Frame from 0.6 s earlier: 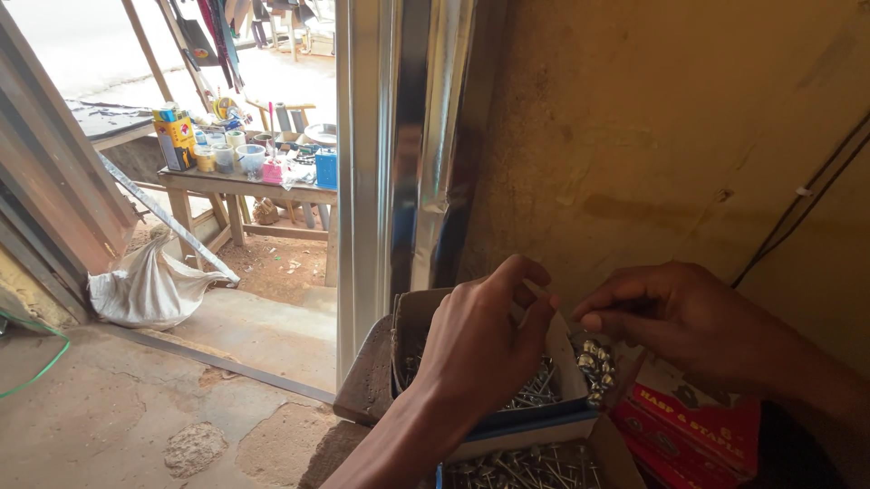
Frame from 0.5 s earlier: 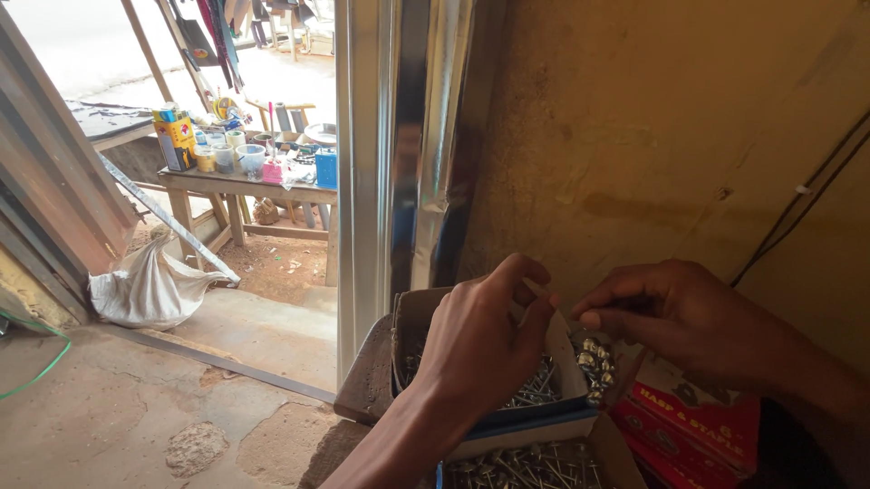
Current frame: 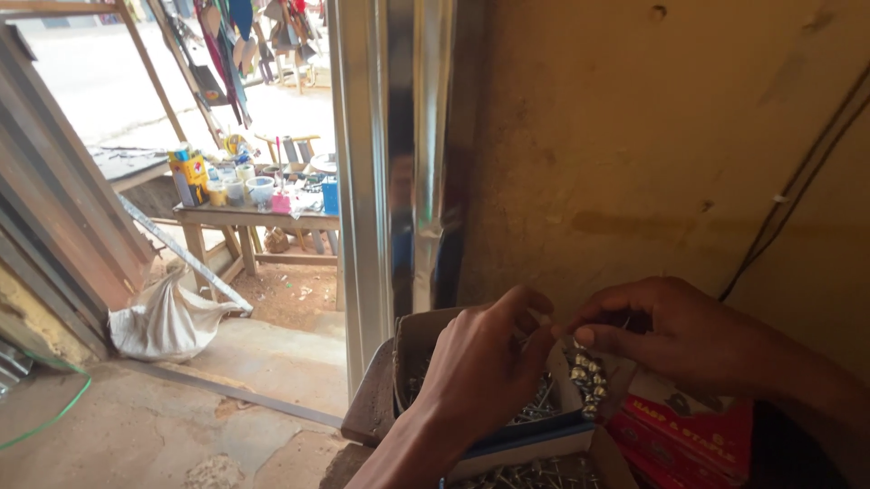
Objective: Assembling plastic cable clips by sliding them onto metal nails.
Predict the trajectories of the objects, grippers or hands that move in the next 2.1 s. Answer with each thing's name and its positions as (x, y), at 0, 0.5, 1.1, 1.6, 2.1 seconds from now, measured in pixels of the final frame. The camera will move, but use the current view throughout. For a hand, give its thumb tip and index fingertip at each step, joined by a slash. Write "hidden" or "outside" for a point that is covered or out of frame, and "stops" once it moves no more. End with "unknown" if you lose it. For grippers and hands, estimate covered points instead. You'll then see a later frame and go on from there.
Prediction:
small clear plastic bag: (561, 330) (595, 323) (589, 310) (622, 289) (611, 297)
left hand: (553, 331)/(546, 315) (570, 346)/(578, 325) (569, 347)/(566, 320) (641, 412)/(646, 344) (628, 399)/(609, 334)
right hand: (579, 336)/(568, 339) (611, 300)/(601, 302) (602, 276)/(582, 251) (653, 230)/(614, 229) (640, 251)/(598, 247)

